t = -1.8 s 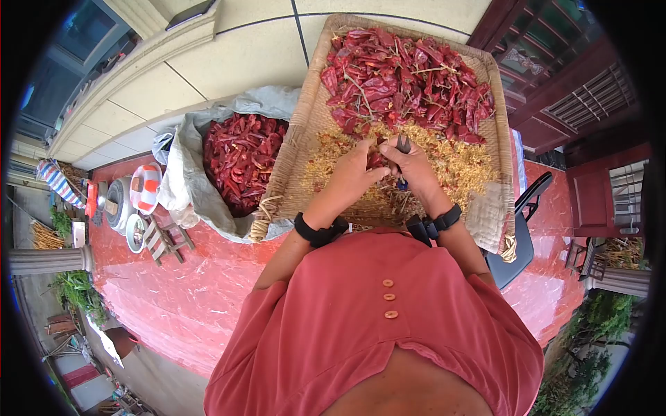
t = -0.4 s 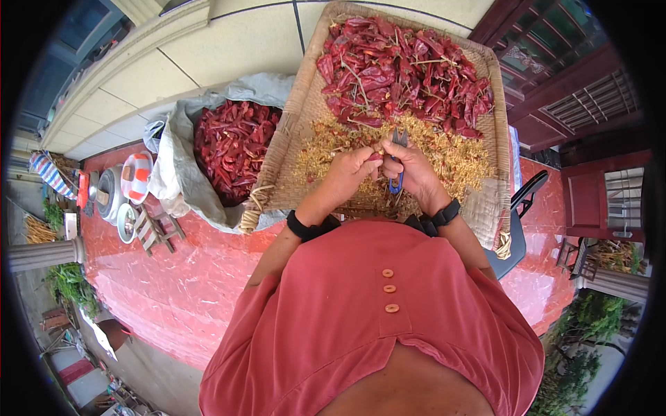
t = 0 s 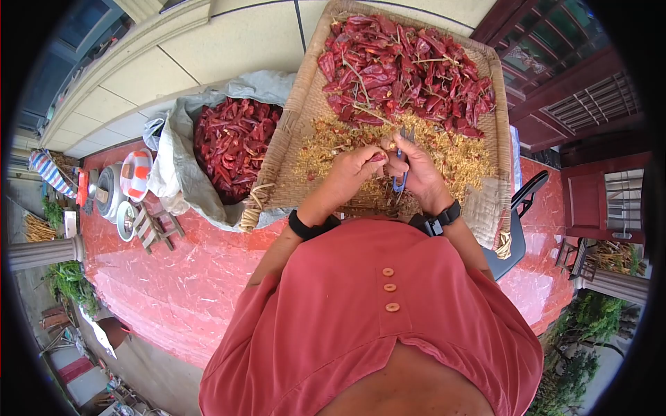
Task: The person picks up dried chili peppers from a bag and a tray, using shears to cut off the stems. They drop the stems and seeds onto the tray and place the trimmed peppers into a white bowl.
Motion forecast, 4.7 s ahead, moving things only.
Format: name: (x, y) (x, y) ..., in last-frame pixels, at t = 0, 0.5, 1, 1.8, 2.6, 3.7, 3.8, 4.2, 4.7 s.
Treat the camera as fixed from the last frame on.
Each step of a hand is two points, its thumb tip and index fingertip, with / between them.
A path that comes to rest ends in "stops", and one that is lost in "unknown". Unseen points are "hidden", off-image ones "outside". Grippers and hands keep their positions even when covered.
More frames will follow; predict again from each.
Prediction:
small shears with blue handle: (402, 160) (418, 200) (415, 233) (424, 221) (423, 142) (412, 164) (412, 166) (426, 169) (402, 224)
dried red chili pepper: (376, 157) (267, 124) hidden hidden hidden hidden hidden hidden hidden
dried red chili pepper: hidden (370, 120) (370, 120) (382, 109) (388, 138) (385, 155) (385, 156) (378, 162) (283, 126)
left hand: (382, 162)/(384, 161) (273, 127)/(271, 109) (261, 121)/(248, 108) (375, 123)/(378, 117) (388, 150)/(386, 145) (391, 163)/(385, 164) (392, 165)/(389, 165) (389, 168)/(393, 158) (282, 133)/(286, 113)
right hand: (398, 134)/(391, 140) (404, 208)/(405, 209) (410, 241)/(407, 235) (418, 223)/(415, 214) (402, 133)/(398, 129) (401, 145)/(397, 151) (404, 144)/(399, 150) (415, 153)/(412, 158) (403, 233)/(400, 227)

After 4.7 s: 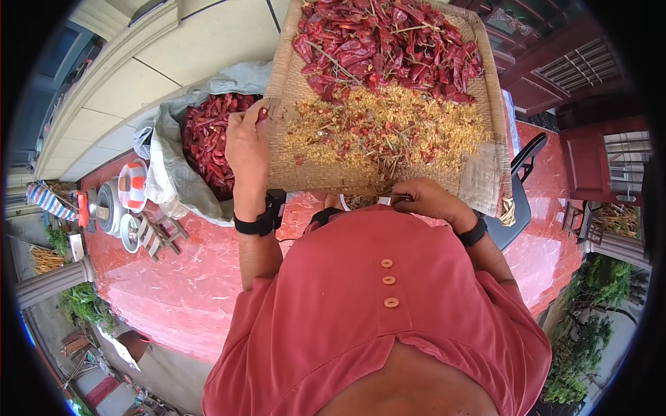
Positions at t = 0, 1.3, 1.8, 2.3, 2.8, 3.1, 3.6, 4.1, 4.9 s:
small shears with blue handle: (398, 199) (411, 162) (402, 171) (426, 157) (405, 144) (407, 177) (398, 168) (389, 215) (399, 115)
left hand: (261, 121)/(262, 100) (382, 188)/(378, 180) (380, 187)/(379, 181) (378, 177)/(370, 163) (375, 165)/(366, 156) (378, 205)/(373, 193) (349, 165)/(344, 159) (318, 88)/(326, 74) (328, 80)/(333, 80)
right hand: (400, 208)/(396, 202) (401, 163)/(403, 157) (399, 177)/(397, 166) (414, 162)/(419, 156) (396, 147)/(404, 142) (396, 180)/(402, 176) (391, 171)/(398, 167) (385, 221)/(383, 209) (374, 121)/(378, 111)

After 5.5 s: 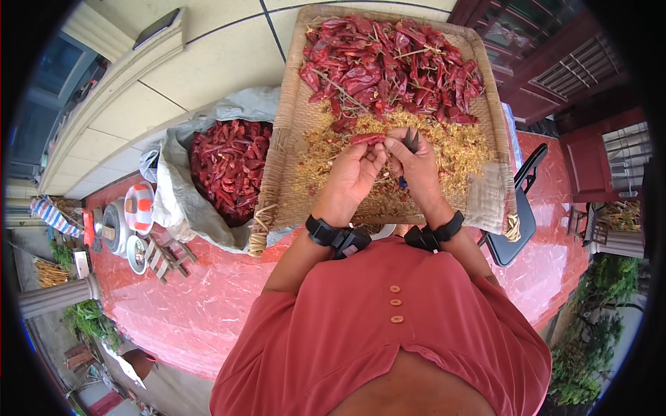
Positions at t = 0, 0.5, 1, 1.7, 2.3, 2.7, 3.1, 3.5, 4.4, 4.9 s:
small shears with blue handle: (408, 153) (415, 150) (404, 157) (398, 192) (397, 220) (401, 219) (412, 211) (415, 182) (400, 164) (407, 173)
dried red chili pepper: (367, 138) (384, 151) (381, 157) (373, 170) (254, 154) hidden hidden hidden hidden hidden
dried red chili pepper: (343, 125) (343, 125) (343, 125) (343, 125) (343, 125) (343, 125) (348, 121) (353, 135) (368, 160) (377, 181)
left hand: (363, 139)/(370, 138) (388, 159)/(389, 125) (385, 160)/(382, 164) (375, 169)/(378, 176) (247, 152)/(246, 143) (282, 139)/(274, 126) (346, 130)/(338, 125) (347, 142)/(348, 132) (367, 156)/(374, 153) (370, 161)/(380, 168)
right hand: (389, 141)/(389, 138) (394, 146)/(396, 149) (387, 149)/(390, 148) (389, 156)/(380, 159) (393, 226)/(394, 221) (395, 224)/(395, 218) (403, 214)/(404, 210) (399, 187)/(399, 180) (379, 161)/(376, 157) (393, 157)/(389, 155)

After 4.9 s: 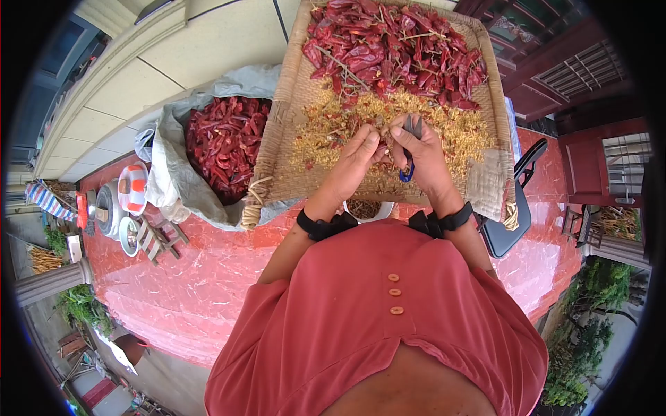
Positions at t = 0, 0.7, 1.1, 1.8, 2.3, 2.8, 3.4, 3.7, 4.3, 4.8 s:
small shears with blue handle: (410, 146) (400, 190) (397, 200) (420, 183) (411, 154) (398, 126) (400, 132) (397, 132) (391, 131) (395, 147)
small dried red chili pepper: hidden hidden hidden (370, 107) (363, 118) (368, 120) (330, 113) hidden hidden hidden
broad dried red chili pepper: hidden hidden hidden hidden hidden hidden hidden hidden (368, 118) (377, 130)
left hand: (372, 132)/(382, 141) (290, 125)/(293, 119) (269, 109)/(257, 96) (361, 111)/(361, 101) (357, 116)/(356, 121) (352, 116)/(359, 125) (329, 124)/(326, 119) (224, 123)/(208, 119) (351, 139)/(342, 122) (365, 141)/(366, 125)
right hand: (396, 128)/(392, 127) (388, 200)/(387, 196) (389, 208)/(386, 203) (410, 187)/(405, 185) (395, 160)/(392, 155) (378, 126)/(376, 116) (382, 136)/(380, 132) (376, 135)/(375, 127) (369, 128)/(369, 124) (374, 140)/(377, 137)

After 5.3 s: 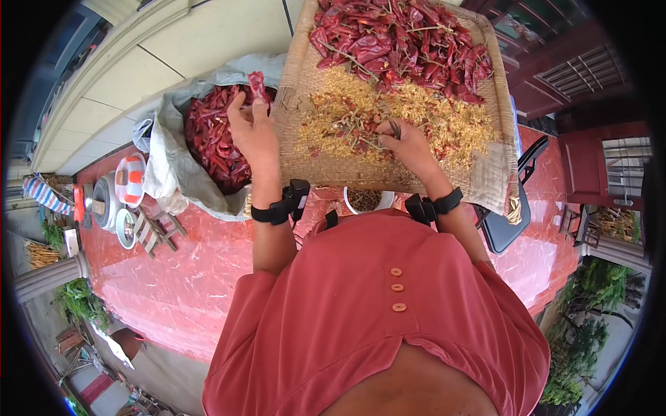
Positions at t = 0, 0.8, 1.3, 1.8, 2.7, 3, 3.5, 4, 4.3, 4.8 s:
small shears with blue handle: (395, 131) (425, 142) (418, 142) (418, 122) (419, 158) (409, 195) (423, 186) (419, 184) (419, 187) (410, 173)
small red chili scrap: hidden (407, 128) (396, 120) (393, 118) (357, 133) hidden hidden hidden hidden hidden
left hand: (260, 101)/(255, 97) (392, 127)/(391, 114) (402, 128)/(398, 113) (392, 123)/(391, 120) (354, 137)/(354, 135) (250, 108)/(240, 106) (178, 172)/(172, 160) (243, 128)/(246, 121) (244, 137)/(247, 133) (220, 162)/(217, 158)
right hand: (380, 137)/(379, 127) (412, 125)/(408, 121) (406, 118)/(404, 118) (398, 115)/(399, 117) (403, 159)/(402, 158) (401, 203)/(399, 197) (411, 191)/(410, 188) (406, 185)/(405, 183) (407, 186)/(405, 184) (396, 175)/(395, 173)

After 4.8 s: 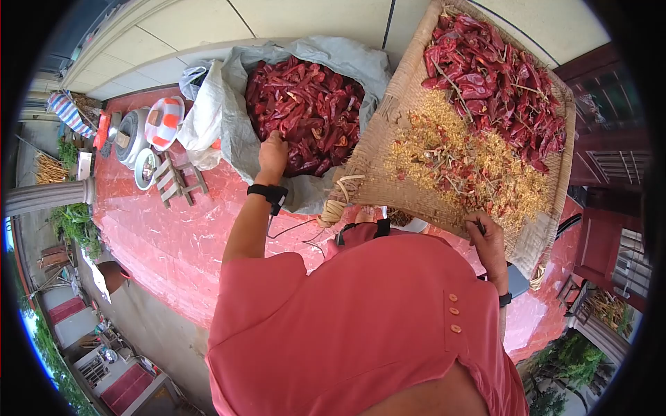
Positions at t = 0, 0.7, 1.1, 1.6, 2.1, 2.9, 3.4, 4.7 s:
small shears with blue handle: (481, 227) hidden hidden hidden hidden hidden (489, 200) (493, 242)
pile of dried red chilies with stems: (494, 85) (494, 85) (490, 81) (489, 86) (499, 98) (499, 108) stops
dark red dried chili pepper: hidden hidden hidden hidden hidden hidden (483, 174) (470, 229)
left hand: (284, 143)/(281, 137) (422, 250)/(429, 231) (459, 243)/(461, 227) (456, 235)/(455, 221) (455, 233)/(457, 222) (455, 222)/(457, 212) (462, 190)/(459, 179) (469, 228)/(462, 215)
right hand: (468, 224)/(468, 222) (544, 149)/(546, 143) (540, 73)/(539, 64) (504, 78)/(496, 72) (491, 170)/(484, 155) (467, 176)/(477, 179) (484, 194)/(488, 195) (481, 236)/(484, 229)

